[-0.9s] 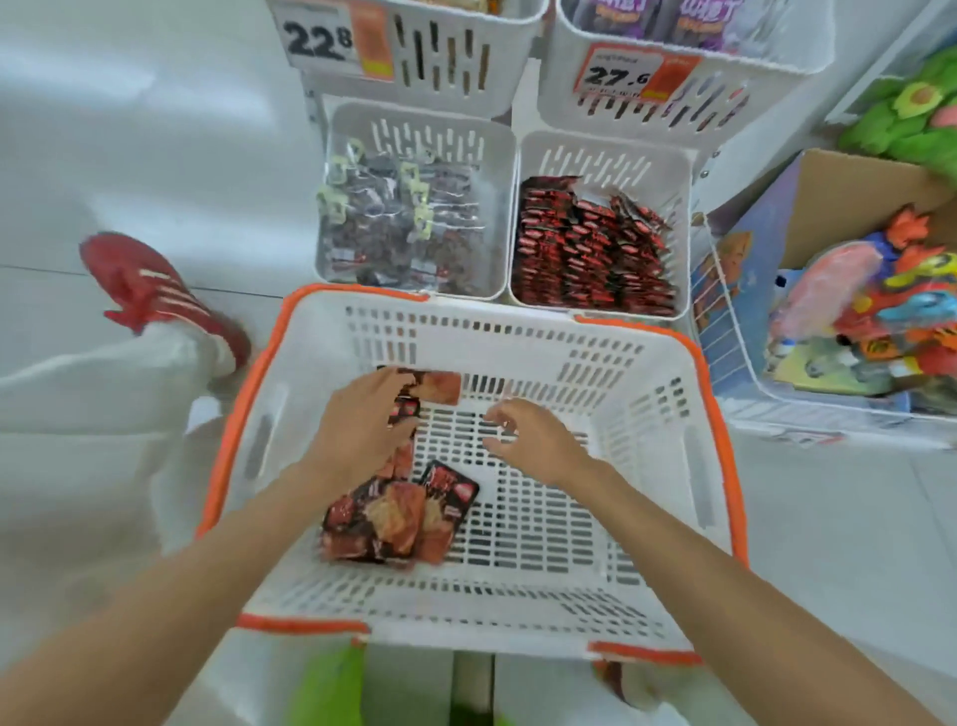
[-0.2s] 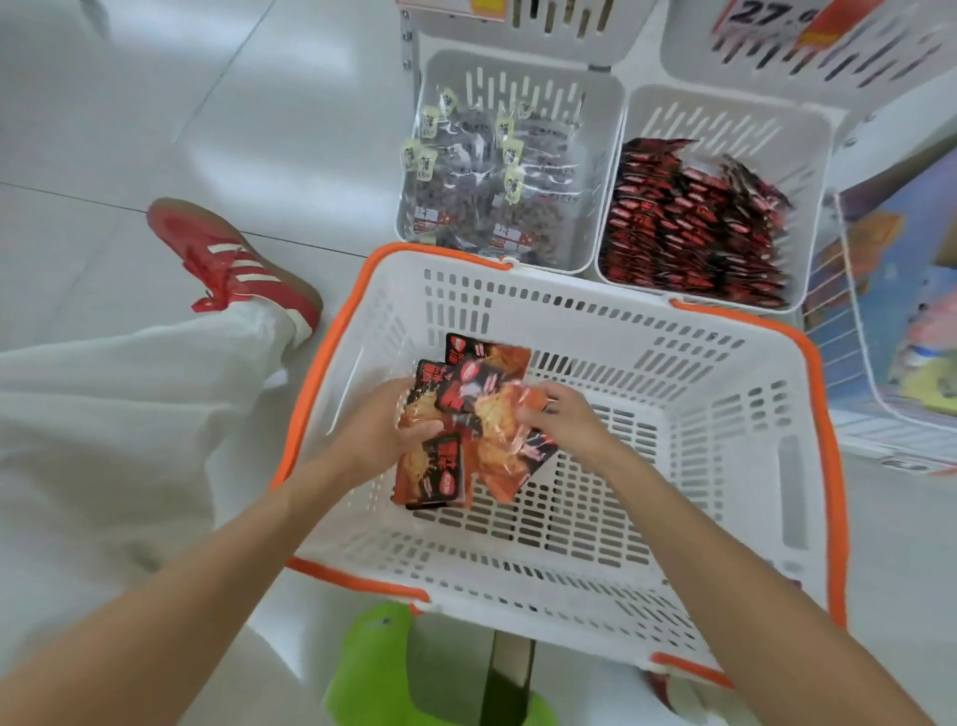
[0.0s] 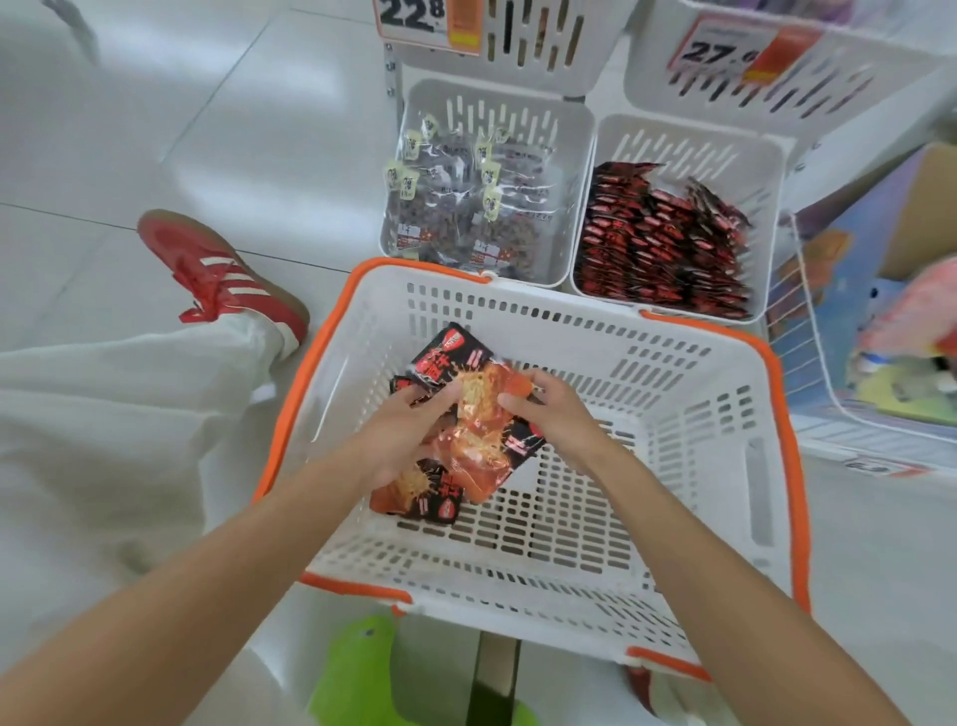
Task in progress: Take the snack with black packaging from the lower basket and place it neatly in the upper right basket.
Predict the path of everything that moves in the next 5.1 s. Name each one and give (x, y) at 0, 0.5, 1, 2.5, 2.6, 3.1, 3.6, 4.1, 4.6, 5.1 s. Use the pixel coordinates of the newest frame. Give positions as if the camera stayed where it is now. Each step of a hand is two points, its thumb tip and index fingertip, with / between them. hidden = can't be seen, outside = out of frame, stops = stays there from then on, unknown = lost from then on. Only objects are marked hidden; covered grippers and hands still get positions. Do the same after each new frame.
bunch of black snack packets: (471, 407) (441, 412) (392, 402) (624, 200) stops
bunch of black snack packets: (438, 421) (438, 421) (438, 421) (438, 421) (438, 421) (438, 421) (438, 421) (417, 420) (448, 377) (418, 371)
left hand: (464, 384)/(450, 394) (459, 410)/(455, 393) (400, 392)/(392, 359) (609, 267)/(588, 190) (609, 269)/(589, 192) (606, 272)/(591, 196) (444, 335)/(439, 287) (383, 378)/(363, 306) (444, 388)/(444, 363) (416, 382)/(415, 354)
right hand: (495, 402)/(500, 390) (463, 373)/(465, 380) (458, 478)/(459, 476) (611, 197)/(642, 175) (617, 210)/(640, 178) (619, 223)/(655, 198) (503, 361)/(501, 330) (413, 420)/(429, 405) (454, 378)/(459, 344) (448, 501)/(460, 447)

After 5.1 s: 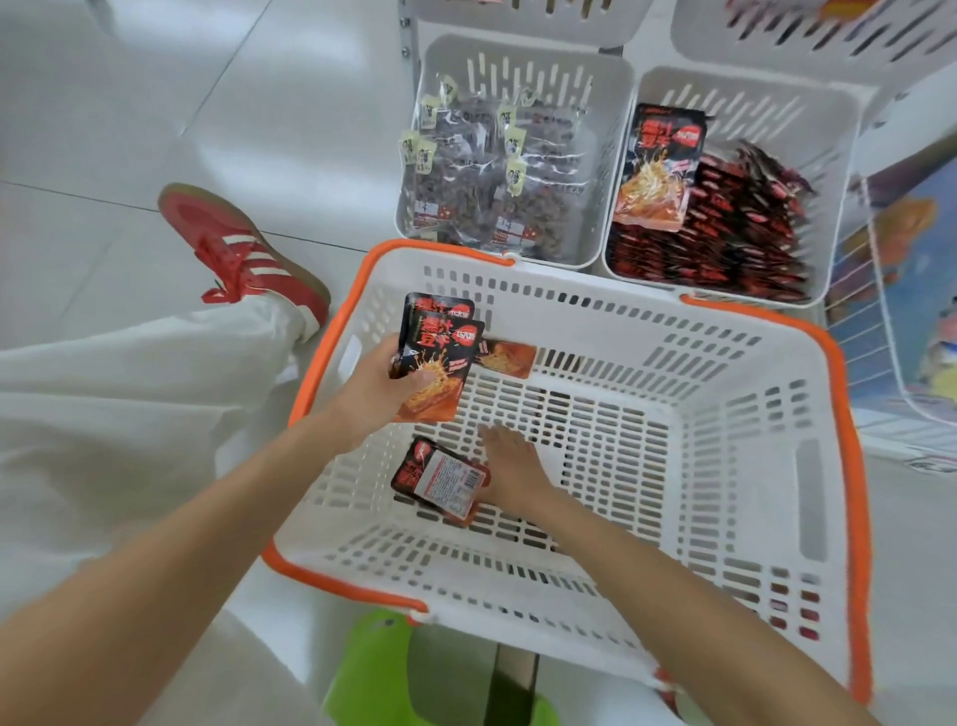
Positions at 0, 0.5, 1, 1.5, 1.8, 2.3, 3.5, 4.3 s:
bunch of black snack packets: (437, 359) (433, 364) (458, 355) (412, 365) (418, 363) (533, 356) (642, 219) (644, 225)
black and orange snack packet: (441, 479) (432, 483) (473, 369) (435, 372) (441, 370) hidden hidden hidden
black and orange snack packet: (501, 356) (501, 356) (501, 356) (489, 368) (515, 381) (564, 356) (643, 225) (647, 230)
left hand: (432, 372)/(432, 342) (426, 377)/(426, 351) (474, 358)/(474, 345) (426, 384)/(416, 356) (433, 380)/(419, 348) (542, 349)/(538, 343) (632, 263)/(618, 193) (628, 244)/(621, 175)
right hand: (469, 491)/(481, 435) (434, 493)/(455, 440) (465, 385)/(476, 342) (501, 385)/(502, 362) (550, 381)/(548, 374) (561, 367)/(582, 355) (644, 224)/(677, 189) (649, 239)/(681, 172)

